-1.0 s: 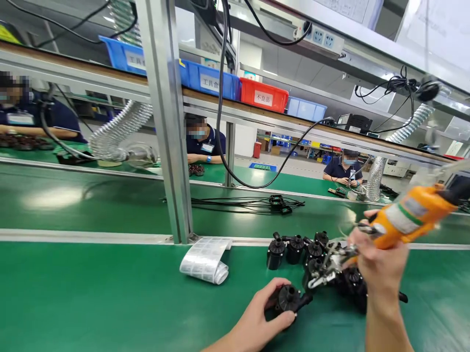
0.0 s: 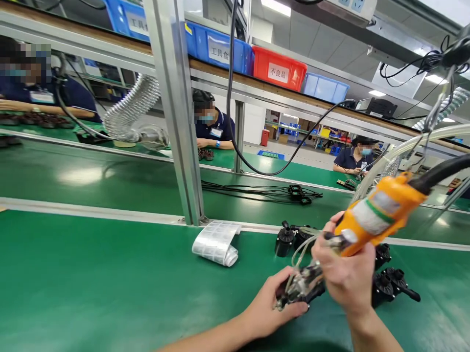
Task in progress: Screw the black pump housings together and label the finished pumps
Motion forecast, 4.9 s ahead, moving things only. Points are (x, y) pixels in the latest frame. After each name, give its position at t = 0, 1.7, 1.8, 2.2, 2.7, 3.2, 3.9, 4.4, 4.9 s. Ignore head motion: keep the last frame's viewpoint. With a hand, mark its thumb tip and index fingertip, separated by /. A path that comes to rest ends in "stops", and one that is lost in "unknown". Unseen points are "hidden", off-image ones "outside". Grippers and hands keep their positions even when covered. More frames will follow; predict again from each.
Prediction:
orange electric screwdriver: (367, 219) (437, 215) (434, 215) (424, 214) (426, 218) stops
roll of silver labels: (217, 243) (217, 243) (217, 243) (214, 247) (214, 255) (208, 257) (216, 251) (216, 254) (222, 250)
black pump housing: (292, 293) (285, 279) (284, 283) (287, 287) (291, 281) (267, 278) stops
left hand: (308, 308)/(307, 284) (299, 298)/(292, 255) (295, 308)/(291, 256) (211, 233)/(214, 226) (215, 250)/(231, 230) (221, 236)/(224, 236) (229, 231)/(224, 237) (231, 230)/(226, 236) (225, 224)/(222, 228)
right hand: (308, 244)/(324, 223) (417, 217)/(433, 222) unknown

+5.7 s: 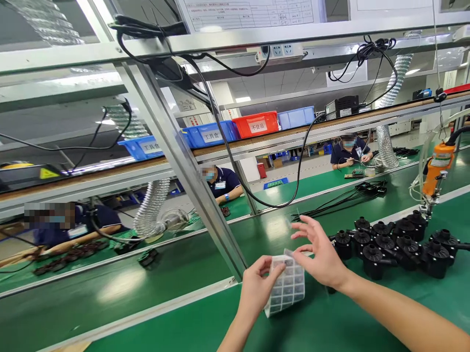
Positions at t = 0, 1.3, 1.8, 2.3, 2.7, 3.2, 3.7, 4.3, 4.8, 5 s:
roll of silver labels: (286, 285) (277, 285) stops
black pump housing: (331, 288) (323, 300) (324, 302) (324, 301) (323, 300) (351, 343) outside stops
black pump housing: (328, 251) (328, 251) (328, 251) (328, 251) (328, 251) (328, 251) (317, 265) (318, 293) (326, 301) (324, 294)
small silver label: (289, 253) (330, 303) (327, 307) (326, 306) (325, 309) hidden hidden hidden hidden hidden
small silver label: hidden (321, 244) (322, 244) (322, 244) hidden hidden hidden (330, 277) (329, 291) (329, 292)
small silver label: hidden (329, 237) (330, 239) hidden hidden hidden (330, 228) (332, 245) (327, 257) (326, 256)
left hand: (285, 264)/(279, 266) (314, 312)/(319, 278) (317, 310)/(320, 279) (317, 309)/(321, 278) (315, 311)/(318, 277) outside/(349, 318) (325, 301)/(303, 265) (319, 292)/(307, 268) (321, 304)/(318, 272) (320, 299)/(312, 267)
right hand: (296, 254)/(301, 219) (334, 290)/(334, 243) (333, 295)/(332, 248) (334, 297)/(330, 253) (330, 306)/(329, 255) (329, 263)/(330, 236) (331, 272)/(334, 239) (336, 264)/(338, 252) (329, 278)/(332, 262) (329, 280)/(332, 262)

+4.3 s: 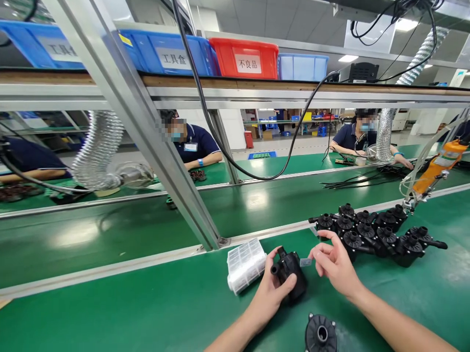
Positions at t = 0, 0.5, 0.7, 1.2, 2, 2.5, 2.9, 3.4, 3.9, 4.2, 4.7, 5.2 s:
black pump housing: (290, 274) (297, 281) (296, 275) (296, 275) (297, 276) (295, 283) (287, 340) (287, 348) stops
black pump housing: (325, 225) (325, 225) (325, 225) (325, 225) (325, 225) (325, 225) (325, 225) (308, 232) (309, 229) (307, 241) (300, 271) (296, 264)
small silver label: (305, 262) (302, 274) (302, 275) (298, 283) (297, 282) hidden hidden hidden hidden hidden hidden hidden
small silver label: (314, 231) (305, 241) (305, 239) (303, 241) (306, 235) (303, 231) (333, 206) (313, 214) (295, 228) (315, 214) (309, 235) (299, 272)
left hand: (292, 275)/(282, 249) (292, 287)/(293, 253) (292, 282)/(288, 248) (293, 276)/(290, 248) (293, 278)/(289, 249) (291, 302)/(292, 254) outside/(300, 318) (295, 283)/(291, 268) (294, 282)/(295, 271) (293, 281)/(280, 248) (298, 290)/(295, 252) (295, 283)/(290, 249)
right hand: (315, 250)/(318, 238) (305, 262)/(310, 246) (304, 264)/(310, 245) (300, 274)/(305, 249) (302, 281)/(307, 242) (315, 272)/(305, 235) (315, 242)/(332, 211) (309, 247)/(313, 218) (306, 246)/(295, 233) (311, 239)/(315, 219) (313, 244)/(313, 241) (300, 261)/(307, 271)

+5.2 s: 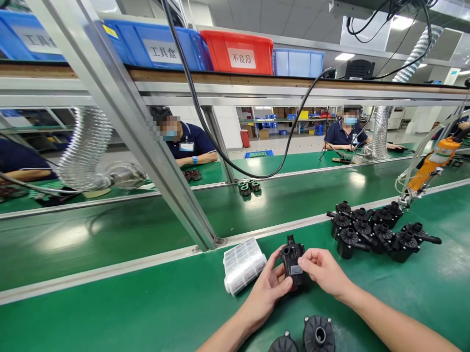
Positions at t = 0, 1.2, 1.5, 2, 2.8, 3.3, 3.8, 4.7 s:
roll of silver labels: (244, 265) (244, 265) (244, 265) (249, 271) (250, 274) (250, 274) (250, 273) (256, 274)
black pump housing: (293, 262) (293, 261) (296, 286) (289, 300) stops
left hand: (292, 281)/(287, 247) (297, 286)/(287, 248) (263, 259)/(268, 242) (249, 259)/(254, 243) (252, 246)/(252, 250) (253, 247)/(253, 245) (255, 246)/(254, 244) (258, 246)/(254, 255)
right hand: (298, 259)/(304, 269) (297, 273)/(301, 246) (298, 309)/(288, 271) (281, 255)/(278, 247) (267, 243)/(269, 251) (267, 245)/(265, 244) (266, 246)/(262, 241) (266, 244)/(274, 212)

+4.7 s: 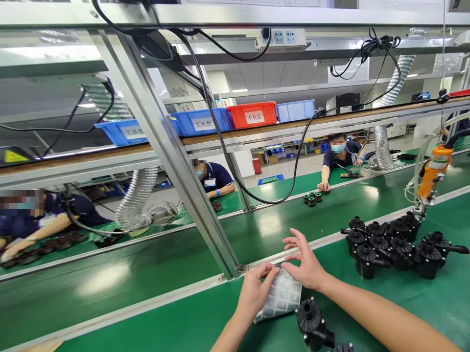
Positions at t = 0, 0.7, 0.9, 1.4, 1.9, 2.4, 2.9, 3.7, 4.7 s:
roll of silver labels: (280, 294) (278, 282) stops
black pump housing: (368, 260) (368, 260) (369, 254) (347, 269) (341, 272) (339, 274) (337, 275) (352, 303) (360, 320)
black pump housing: (355, 242) (355, 242) (355, 242) (355, 242) (355, 242) (355, 242) (355, 242) (357, 237) (330, 269)
small silver label: hidden hidden hidden (349, 237) (345, 275) (342, 283) (340, 282) hidden hidden
small silver label: hidden hidden hidden hidden (343, 229) (338, 232) (334, 250) (354, 217) (342, 260)
left hand: (279, 267)/(277, 277) (285, 271)/(288, 258) (305, 282)/(313, 279) (349, 291)/(330, 246) (336, 278)/(337, 261) (335, 279)/(337, 260) (335, 279)/(335, 260) (328, 312)/(342, 286) (331, 269)/(325, 249)
right hand: (286, 264)/(290, 232) (351, 250)/(349, 229) (365, 241)/(366, 219) (353, 253)/(354, 228) (349, 268)/(350, 232) (347, 278)/(345, 240) (349, 282)/(339, 254) (358, 243)/(358, 220) (348, 255)/(350, 233)

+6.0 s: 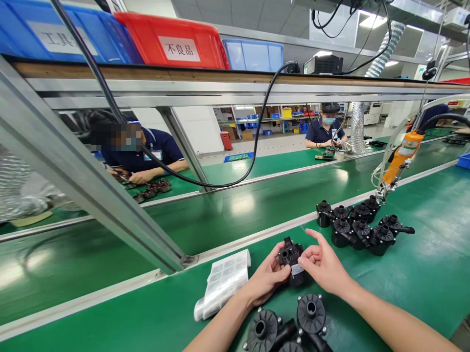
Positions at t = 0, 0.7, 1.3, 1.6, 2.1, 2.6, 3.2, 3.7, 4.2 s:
black pump housing: (293, 263) (292, 262) (293, 289) stops
black pump housing: (342, 232) (342, 232) (341, 232) (317, 251) (290, 251) stops
small silver label: (303, 228) (303, 227) (349, 196) (322, 206) (302, 235) (296, 257) (294, 258) stops
left hand: (291, 269)/(292, 244) (291, 272)/(290, 244) (282, 275)/(296, 260) (297, 267)/(292, 239) (288, 251)/(284, 232) (289, 253)/(287, 235) stops
right hand: (300, 259)/(305, 232) (299, 268)/(306, 230) (344, 222)/(352, 197) (316, 239)/(326, 209) (306, 235)/(307, 239) (295, 248)/(302, 256) (295, 250)/(299, 256) (296, 255)/(298, 259) (298, 254)/(302, 240)

